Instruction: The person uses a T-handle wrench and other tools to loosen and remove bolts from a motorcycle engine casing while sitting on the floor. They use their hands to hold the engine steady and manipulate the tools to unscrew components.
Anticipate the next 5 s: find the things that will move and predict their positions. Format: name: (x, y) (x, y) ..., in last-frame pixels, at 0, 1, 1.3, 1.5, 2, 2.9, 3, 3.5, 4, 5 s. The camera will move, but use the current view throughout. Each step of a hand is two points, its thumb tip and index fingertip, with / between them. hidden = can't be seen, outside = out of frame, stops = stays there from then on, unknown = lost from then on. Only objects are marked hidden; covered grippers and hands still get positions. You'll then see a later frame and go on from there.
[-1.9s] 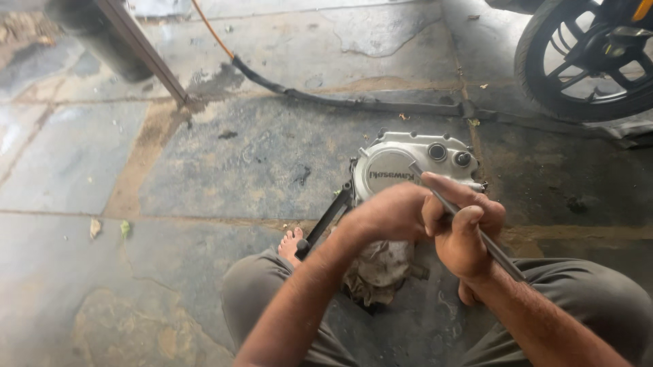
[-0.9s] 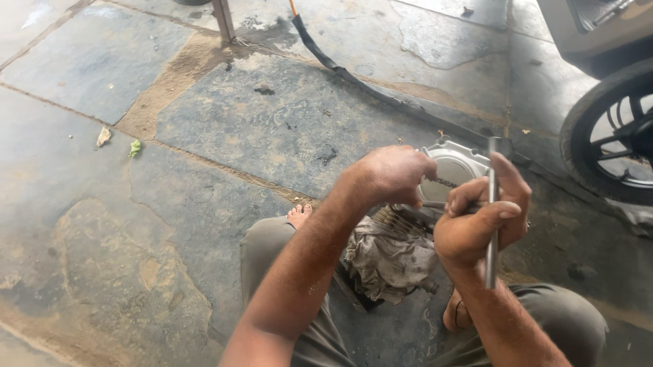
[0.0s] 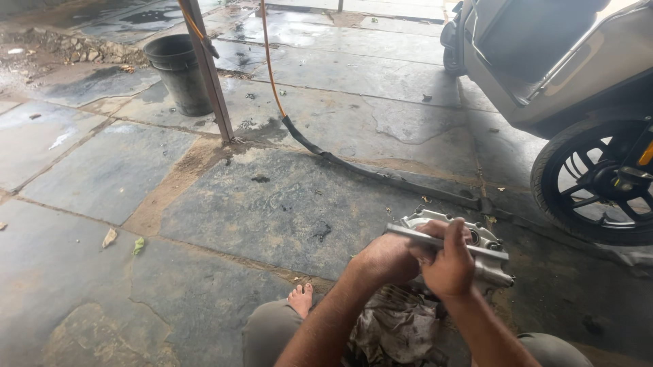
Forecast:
steel T-handle wrench: (441, 243) (423, 270) (427, 264) (427, 268) (533, 276) outside outside outside outside (582, 247)
left hand: (414, 259)/(421, 260) (419, 278)/(411, 278) (420, 272)/(417, 270) (419, 273)/(416, 272) (455, 288)/(464, 265) (442, 258)/(440, 237) (439, 263)/(437, 240) (444, 265)/(440, 241) (484, 262)/(487, 237) (556, 261)/(547, 260)
right hand: (471, 219)/(428, 228) (407, 245)/(422, 263) (408, 243)/(418, 251) (412, 256)/(417, 243) (548, 246)/(524, 231) outside outside outside/(652, 227) outside/(649, 216) (609, 222)/(562, 214)

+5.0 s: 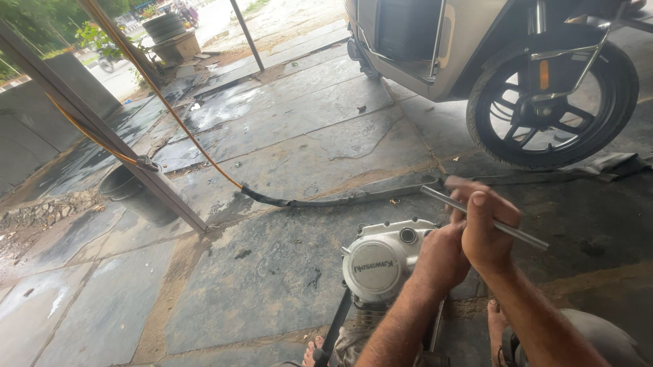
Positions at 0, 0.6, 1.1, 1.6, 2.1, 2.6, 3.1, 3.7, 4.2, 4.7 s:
steel T-handle wrench: (477, 215) (483, 218) (502, 192) (498, 188) (482, 184) (461, 187) (463, 190) (470, 186) (463, 190) (443, 194)
left hand: (473, 232)/(468, 233) (472, 238)/(472, 239) (480, 218)/(479, 214) (468, 215)/(469, 212) (462, 206)/(462, 201) (459, 219)/(454, 217) (449, 214)/(450, 219) (456, 202)/(457, 205) (446, 205)/(442, 203) (437, 208)/(431, 207)
right hand: (471, 192)/(443, 197) (463, 206)/(444, 192) (510, 170)/(472, 159) (513, 166)/(476, 158) (454, 171)/(436, 185) (453, 158)/(468, 139) (438, 170)/(464, 171) (449, 161)/(470, 182) (435, 172)/(446, 167) (415, 184)/(425, 176)

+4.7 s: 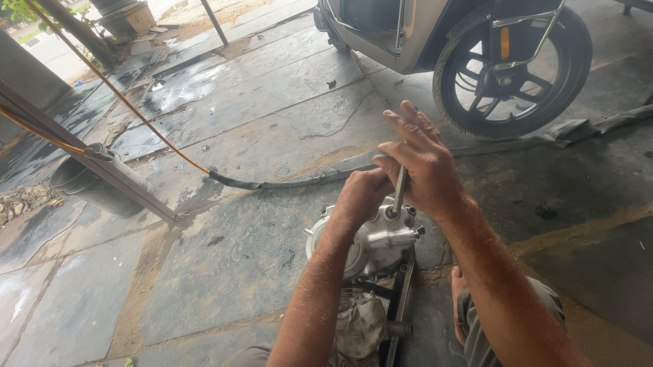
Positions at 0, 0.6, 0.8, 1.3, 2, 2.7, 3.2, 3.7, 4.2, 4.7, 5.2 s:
steel T-handle wrench: (404, 168) (398, 170) (396, 170) (393, 169) (384, 154) (363, 158) (355, 156) (347, 136) (348, 141) (346, 145) (335, 139)
left hand: (400, 183)/(395, 183) (394, 181)/(387, 191) (394, 181)/(387, 191) (388, 178)/(387, 187) (392, 179)/(384, 171) (381, 171)/(372, 163) (366, 190)/(366, 177) (346, 174)/(344, 161) (348, 180)/(348, 175) (346, 180)/(347, 174) (346, 179)/(342, 180)
right hand: (373, 160)/(384, 151) (367, 168)/(373, 154) (363, 169)/(371, 155) (361, 172)/(367, 156) (429, 129)/(377, 146) (340, 151)/(337, 140) (337, 152)/(333, 134) (318, 131)/(312, 128) (316, 136)/(316, 135) (311, 149)/(318, 130) (331, 131)/(315, 138)

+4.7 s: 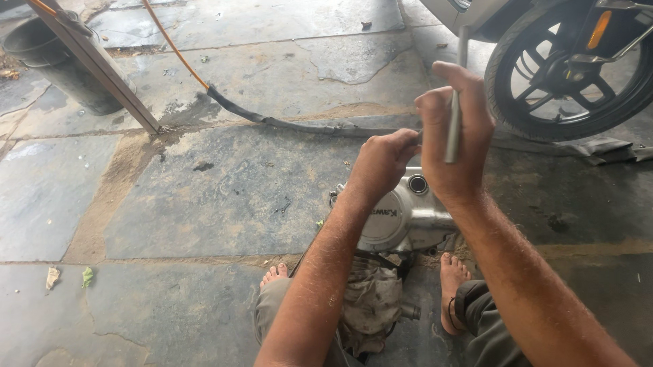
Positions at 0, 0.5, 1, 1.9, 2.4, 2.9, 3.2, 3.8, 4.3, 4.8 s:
steel T-handle wrench: (454, 102) (436, 90) (482, 87) (434, 102) (420, 100) (431, 93) (454, 68) (419, 87) (403, 94) (401, 98)
left hand: (420, 145)/(421, 138) (418, 144)/(410, 143) (429, 143)/(428, 143) (409, 145)/(413, 142) (413, 148)/(413, 147) (413, 146)/(410, 139) (407, 143)/(406, 134) (384, 149)/(383, 143) (379, 150)/(379, 149) (378, 152)/(378, 150)
right hand: (438, 94)/(435, 72) (467, 77)/(420, 81) (516, 73)/(492, 54) (483, 65)/(428, 87) (439, 68)/(398, 98) (419, 70)/(414, 59) (490, 46)/(444, 42) (445, 68)/(409, 63) (400, 77)/(389, 59) (425, 73)/(379, 74)

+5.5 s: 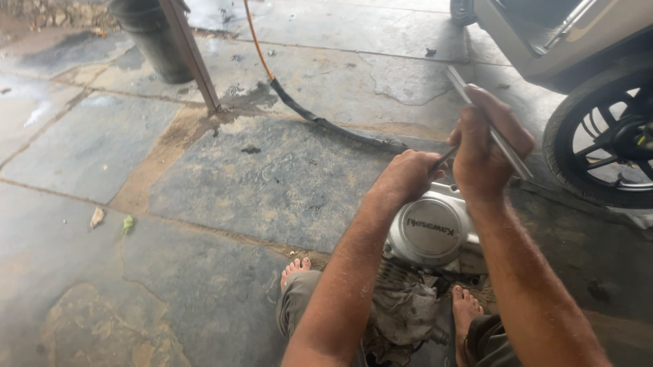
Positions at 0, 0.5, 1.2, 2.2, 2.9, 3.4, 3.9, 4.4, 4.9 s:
steel T-handle wrench: (486, 126) (532, 106) (456, 155) (430, 163) (449, 138) (443, 154) (437, 157) (439, 171) (459, 196)
left hand: (441, 170)/(443, 173) (444, 165)/(441, 166) (405, 202)/(409, 194) (411, 202)/(412, 195) (420, 202)/(409, 196) (419, 202)/(415, 196) (420, 204)/(418, 197) (421, 207)/(415, 199) (418, 236)/(413, 230)
right hand: (473, 104)/(467, 92) (515, 97)/(498, 90) (424, 137)/(435, 134) (398, 160)/(420, 156) (454, 115)/(414, 124) (415, 152)/(442, 123) (407, 130)/(439, 154) (399, 150)/(425, 156) (422, 176)/(437, 173)

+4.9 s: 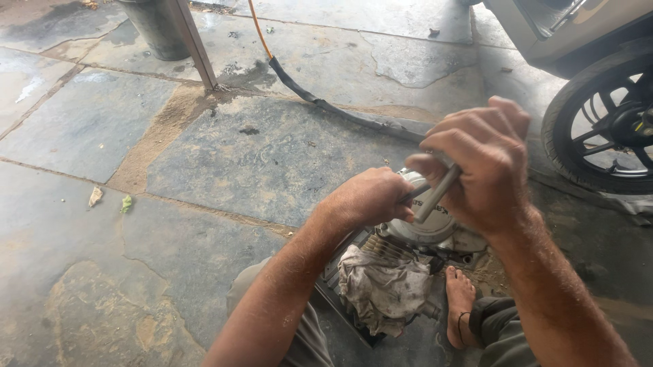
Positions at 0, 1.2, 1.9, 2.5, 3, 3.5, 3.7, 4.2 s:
steel T-handle wrench: (452, 174) (440, 220) (407, 254) (421, 232) (414, 221) (463, 214) (514, 210) (487, 276)
left hand: (411, 216)/(406, 210) (404, 234)/(400, 229) (403, 243)/(398, 238) (418, 229)/(417, 221) (414, 231)/(410, 229) (429, 244)/(427, 239) (459, 258)/(458, 244) (446, 262)/(447, 263)
right hand: (414, 152)/(430, 151) (398, 215)/(415, 203) (369, 237)/(408, 246) (421, 235)/(386, 215) (395, 193)/(427, 211) (445, 186)/(467, 197) (480, 181)/(519, 202) (456, 255)/(503, 270)

